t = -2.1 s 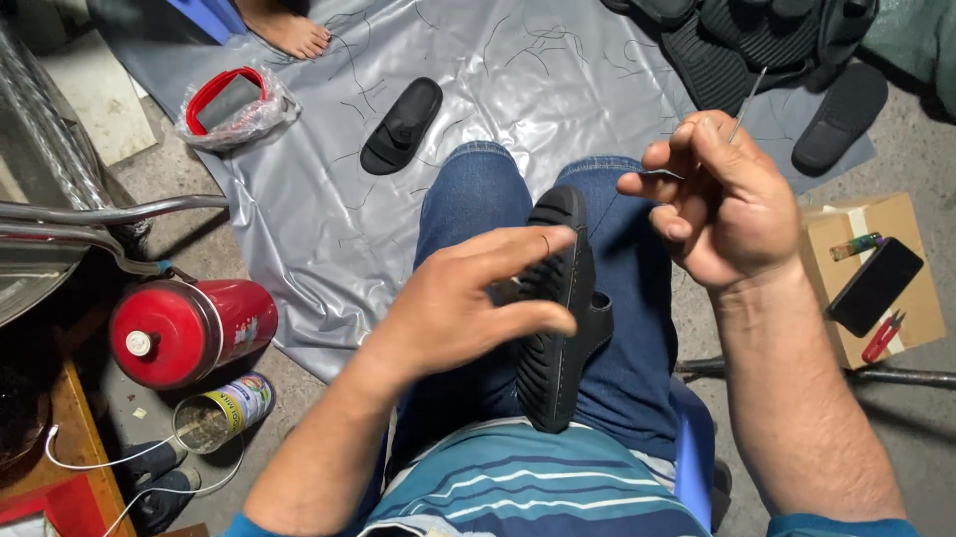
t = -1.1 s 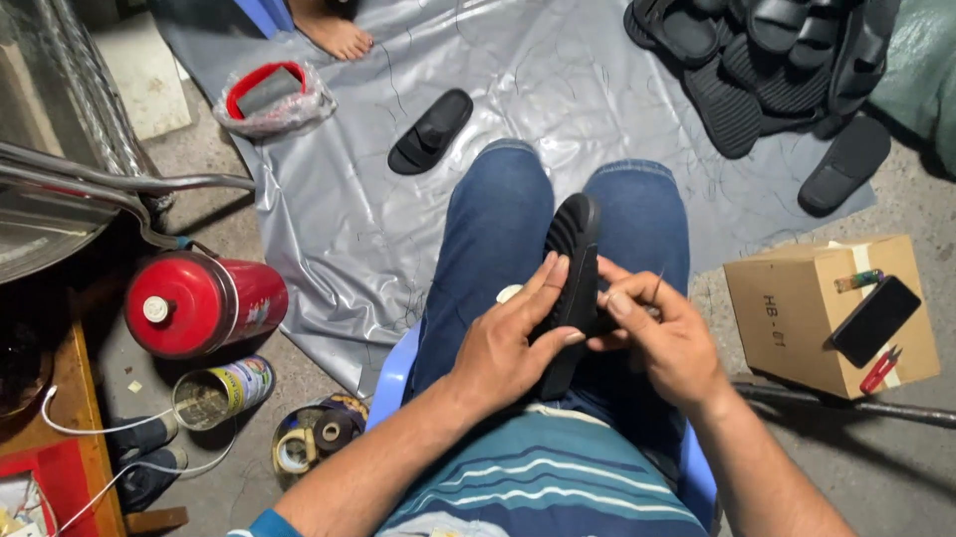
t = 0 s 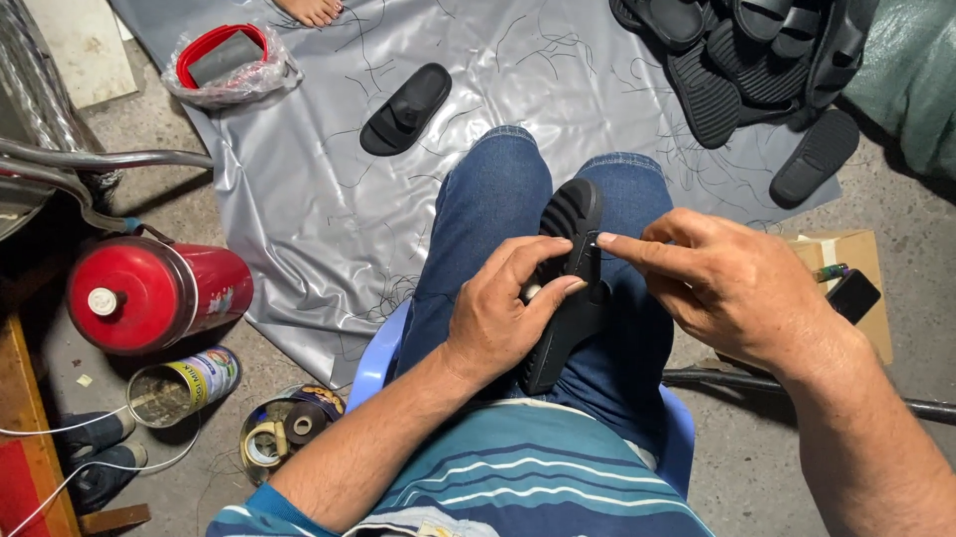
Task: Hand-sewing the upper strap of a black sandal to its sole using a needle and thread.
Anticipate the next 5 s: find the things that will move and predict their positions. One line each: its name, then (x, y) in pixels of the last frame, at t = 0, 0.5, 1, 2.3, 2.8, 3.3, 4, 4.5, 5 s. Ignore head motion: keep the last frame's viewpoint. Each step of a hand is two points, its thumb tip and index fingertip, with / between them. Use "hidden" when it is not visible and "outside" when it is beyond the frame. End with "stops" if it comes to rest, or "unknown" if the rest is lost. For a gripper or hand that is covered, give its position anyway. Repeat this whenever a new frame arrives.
black slide sandal: (568, 289) (567, 290) (570, 281) (583, 294) (590, 297) (602, 316) (594, 302) (599, 318) (583, 301)
left hand: (576, 282)/(564, 247) (574, 281)/(566, 250) (583, 285)/(581, 255) (587, 266)/(603, 237) (605, 271)/(627, 222) (612, 255)/(621, 246) (602, 278)/(625, 262) (613, 254)/(621, 250) (588, 249)/(595, 241)
right hand: (655, 276)/(603, 238) (653, 272)/(599, 239) (657, 277)/(607, 239) (635, 277)/(619, 244) (755, 289)/(698, 231) (646, 251)/(636, 235) (656, 313)/(687, 321) (644, 259)/(633, 219) (621, 265)/(618, 243)

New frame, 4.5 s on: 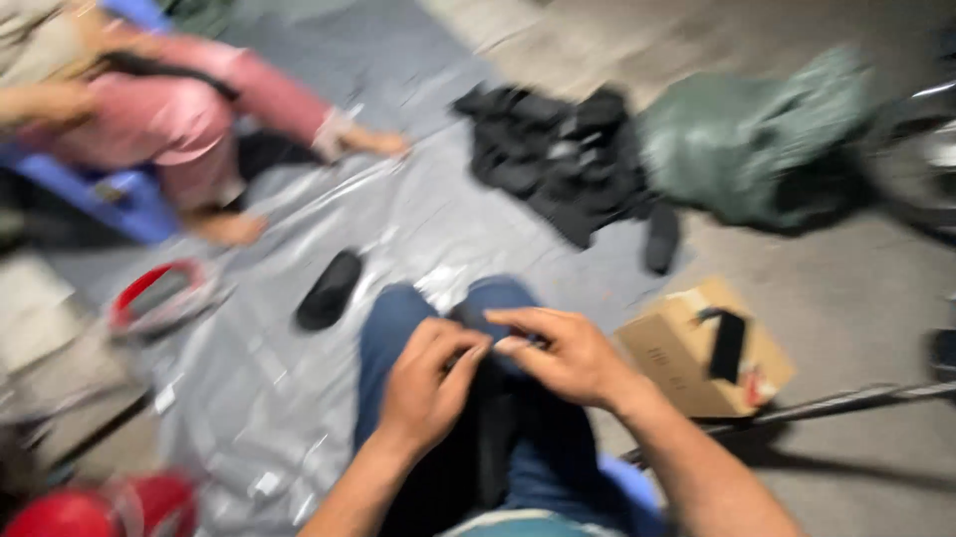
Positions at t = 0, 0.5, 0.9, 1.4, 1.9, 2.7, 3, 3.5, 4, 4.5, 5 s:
black slide sandal: (487, 403) (469, 393) (475, 392) (473, 391) (475, 393) (469, 387) (468, 386) (473, 384) (469, 380) stops
left hand: (480, 349)/(487, 345) (460, 351)/(464, 344) (468, 381)/(476, 372) (441, 384)/(454, 380) (450, 385)/(465, 339) (471, 389)/(450, 347) (472, 377)/(457, 351) (475, 377)/(466, 350) (478, 375)/(470, 354) (466, 379)/(464, 354) (453, 358)/(460, 345)
right hand: (507, 346)/(490, 320) (491, 356)/(481, 340) (505, 351)/(504, 343) (531, 327)/(530, 334) (516, 263)/(519, 282) (544, 348)/(496, 333) (535, 340)/(485, 333) (540, 337)/(497, 330) (501, 324)/(498, 323) (497, 330)/(496, 326) (510, 337)/(483, 326)

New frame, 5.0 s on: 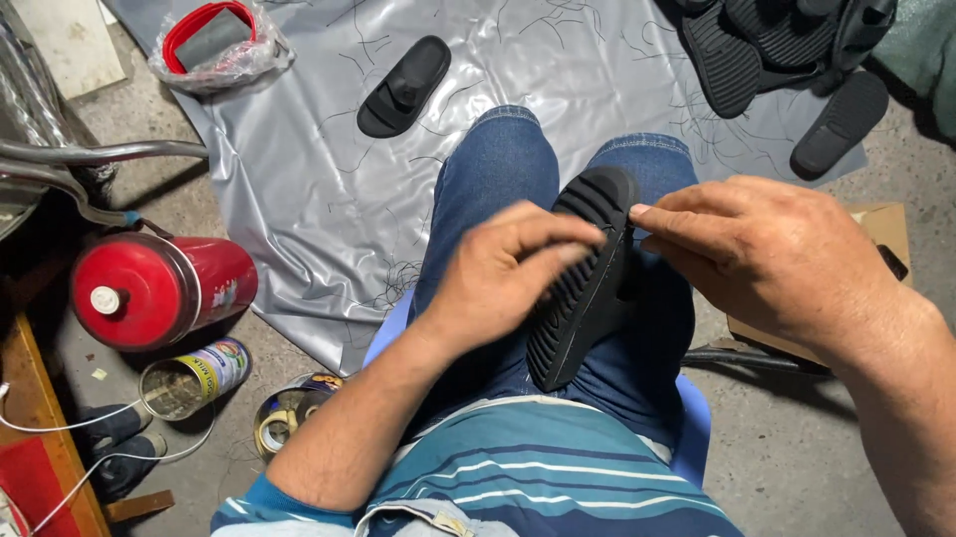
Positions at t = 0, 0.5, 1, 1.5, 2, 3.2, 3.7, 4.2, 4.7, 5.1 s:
sewing awl needle: hidden hidden hidden hidden hidden (769, 126) (695, 184) (624, 238) (628, 234) (634, 236)
black sewing thread: hidden hidden (662, 221) (644, 244) hidden hidden (671, 208) hidden hidden hidden
left hand: (581, 250)/(598, 237) (561, 261)/(633, 203) (636, 264)/(649, 192) (618, 255)/(623, 240) (594, 276)/(610, 249) (564, 252)/(611, 209) (388, 180)/(410, 200) (590, 264)/(619, 197) (603, 263)/(626, 201) (615, 262)/(637, 200)
right hand: (667, 243)/(634, 217) (667, 267)/(635, 220) (771, 263)/(697, 204) (663, 249)/(679, 255) (677, 236)/(672, 242) (721, 150)/(712, 164) (835, 183)/(802, 135) (676, 276)/(639, 237) (685, 281)/(636, 231) (681, 274)/(647, 232)

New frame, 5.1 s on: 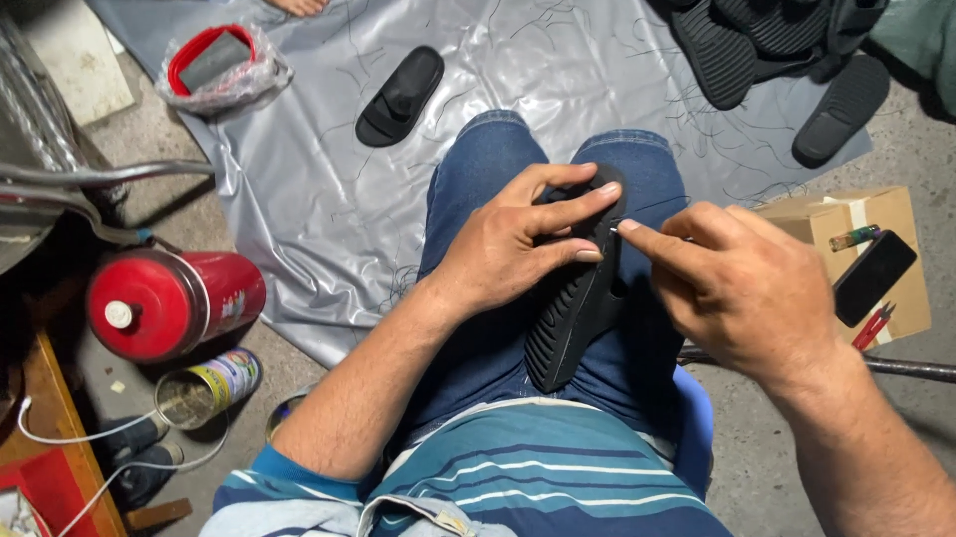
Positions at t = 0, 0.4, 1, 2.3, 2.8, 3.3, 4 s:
left hand: (595, 255)/(612, 194) (600, 253)/(619, 191) (572, 243)/(579, 228) (553, 250)/(627, 201) (626, 241)/(634, 230) (609, 220)/(610, 222) (544, 279)/(561, 287)
right hand: (662, 265)/(625, 225) (644, 238)/(631, 225) (653, 240)/(640, 221) (756, 273)/(710, 203) (675, 296)/(700, 209) (653, 229)/(634, 190) (592, 338)/(584, 326)

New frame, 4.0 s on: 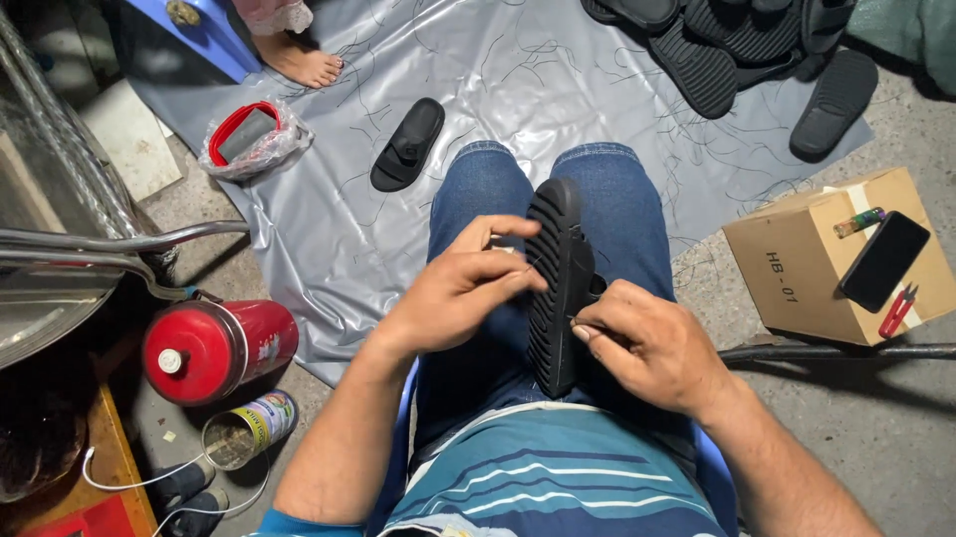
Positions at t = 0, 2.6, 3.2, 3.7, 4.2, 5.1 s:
black slide sandal: (560, 288) (545, 275) (522, 280) (522, 280) (530, 279) (597, 277)
red thread snips: (898, 310) hidden (527, 227) (510, 226) (555, 222) (678, 223)
black sewing thread: hidden (526, 223) (497, 233) (476, 228) hidden hidden
left hand: (525, 279)/(542, 284) (518, 226)/(512, 226) (484, 235)/(493, 247) (497, 232)/(506, 243) (449, 195)/(466, 189) (609, 214)/(615, 194)

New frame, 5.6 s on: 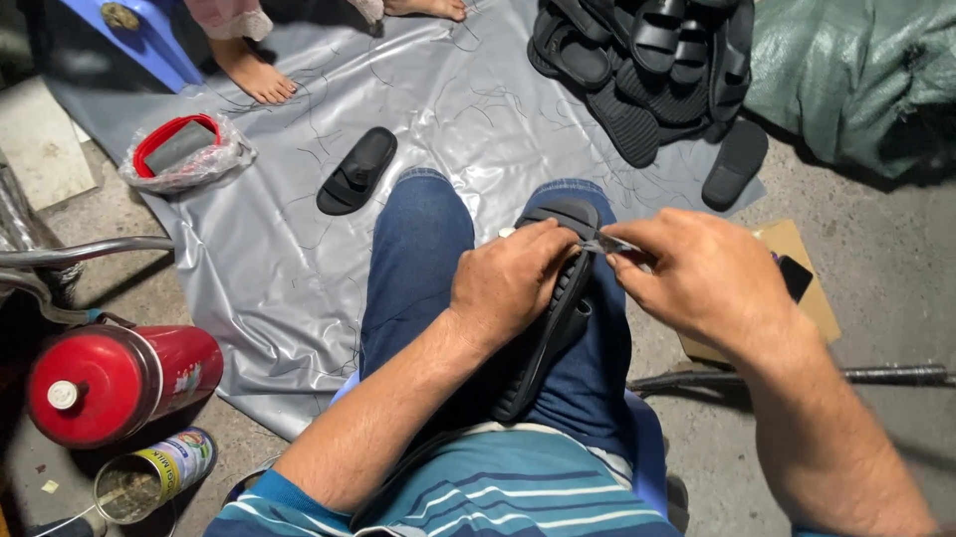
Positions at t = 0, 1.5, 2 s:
black slide sandal: (553, 306) (533, 302) (459, 299)
left hand: (570, 255)/(573, 237) (556, 300)/(530, 244) (454, 328)/(410, 259)
right hand: (613, 261)/(608, 232) (584, 248)/(581, 233) (549, 255)/(544, 247)

